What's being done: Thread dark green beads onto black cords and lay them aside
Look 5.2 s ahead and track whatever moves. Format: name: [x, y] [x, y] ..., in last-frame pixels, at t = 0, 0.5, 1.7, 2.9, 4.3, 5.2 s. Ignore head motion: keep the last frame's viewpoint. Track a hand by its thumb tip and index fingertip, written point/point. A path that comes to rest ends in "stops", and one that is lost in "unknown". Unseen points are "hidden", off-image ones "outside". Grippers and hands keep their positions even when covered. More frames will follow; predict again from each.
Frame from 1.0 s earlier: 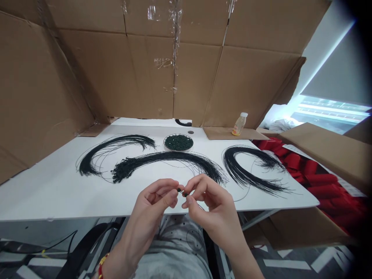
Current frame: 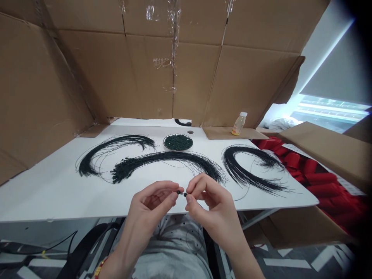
left hand: [179, 191]/[177, 189] [180, 192]/[179, 189] [173, 185]/[174, 193] [176, 189]/[174, 200] [179, 192]/[178, 199] [180, 195]/[181, 197]
right hand: [187, 199]/[195, 207] [186, 200]/[195, 207] [181, 195]/[188, 202] [182, 197]/[191, 207] [184, 201]/[193, 206] [187, 203]/[196, 207]

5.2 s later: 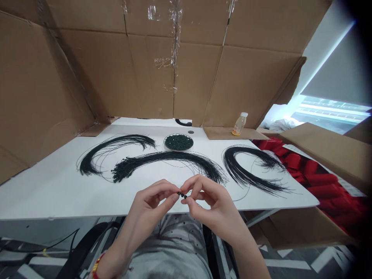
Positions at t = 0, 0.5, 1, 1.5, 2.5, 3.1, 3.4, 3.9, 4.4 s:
black cord with dark green beads: [183, 195] [183, 195] [182, 197] [183, 199] [183, 200] [184, 202] [185, 203] [184, 203] [180, 198]
left hand: [181, 194]/[182, 197] [180, 194]/[182, 196] [179, 194]/[182, 198] [178, 197]/[182, 201] [179, 198]/[181, 203] [178, 201]/[181, 207] [178, 201]/[182, 206] [177, 202]/[180, 208] [175, 197]/[180, 201]
right hand: [188, 203]/[196, 206] [188, 201]/[196, 205] [189, 205]/[196, 208] [189, 208]/[197, 209] [190, 210]/[197, 211] [192, 210]/[198, 212] [192, 210]/[200, 211] [190, 211]/[198, 213] [181, 204]/[191, 210]

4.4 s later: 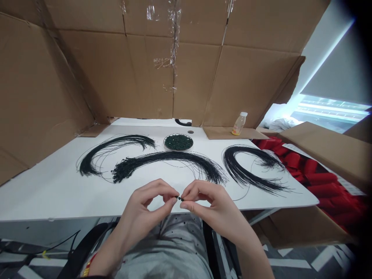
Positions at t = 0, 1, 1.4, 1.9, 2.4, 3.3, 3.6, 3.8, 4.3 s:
black cord with dark green beads: [180, 198] [179, 196] [181, 194] [179, 195] [177, 195] [132, 176] [116, 177] [107, 179] [102, 179]
left hand: [174, 197]/[180, 201] [176, 193]/[173, 199] [174, 190]/[175, 194] [177, 194]/[174, 200] [175, 190]/[172, 199] [105, 168]/[104, 177] [89, 171]/[89, 183] [91, 175]/[88, 186] [94, 175]/[89, 187]
right hand: [181, 204]/[191, 210] [178, 201]/[184, 202] [182, 197]/[187, 199] [180, 197]/[185, 199] [178, 196]/[181, 196] [154, 178]/[161, 184] [132, 178]/[143, 183] [112, 178]/[127, 182] [100, 176]/[119, 183]

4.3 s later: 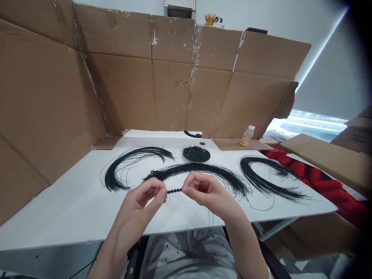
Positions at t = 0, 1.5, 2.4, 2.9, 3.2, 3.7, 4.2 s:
black cord with dark green beads: [175, 191] [178, 206] [179, 200] [203, 204] [203, 171] hidden hidden
left hand: [166, 187]/[164, 199] [174, 214]/[175, 220] [175, 204]/[176, 207] [167, 199]/[166, 200] [151, 171]/[150, 172] [118, 178]/[119, 176] [116, 186]/[121, 183]
right hand: [179, 188]/[186, 194] [177, 206]/[186, 204] [177, 201]/[186, 202] [241, 218]/[241, 229] [259, 170]/[254, 188] [211, 165]/[211, 158] [137, 195]/[139, 190]

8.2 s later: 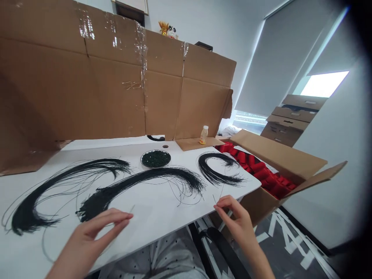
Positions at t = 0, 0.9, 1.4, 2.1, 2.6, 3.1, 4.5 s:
thin black cord: [132, 210] [148, 236] [126, 229] [31, 254] [13, 266] [91, 219] [100, 235]
black cord with thick tip: hidden hidden [169, 177] [139, 198] [128, 180] [107, 224] [104, 235]
left hand: [136, 221]/[135, 226] [152, 244]/[150, 251] [132, 235]/[127, 241] outside outside [89, 209]/[87, 219] [101, 222]/[104, 203]
right hand: [216, 206]/[217, 212] [172, 199]/[174, 195] [187, 165]/[188, 162] [142, 199]/[140, 195] [123, 186]/[123, 182] [108, 189]/[98, 203] [108, 235]/[116, 255]

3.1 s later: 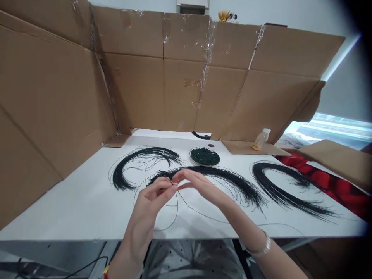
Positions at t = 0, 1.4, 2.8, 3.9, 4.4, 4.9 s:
thin black cord: [173, 194] [187, 211] [224, 181] [198, 196] [254, 199] [307, 211]
black cord with thick tip: [186, 203] [191, 213] [231, 181] [199, 196] [255, 197] [309, 212]
left hand: [178, 186]/[175, 193] [189, 200]/[184, 184] [168, 177]/[160, 176] [197, 194]/[194, 193] [200, 184]/[200, 180] [213, 158]/[211, 154]
right hand: [181, 173]/[171, 182] [196, 215]/[201, 235] [313, 168]/[301, 185] [198, 195]/[199, 201] [256, 194]/[258, 203] [312, 209]/[319, 219]

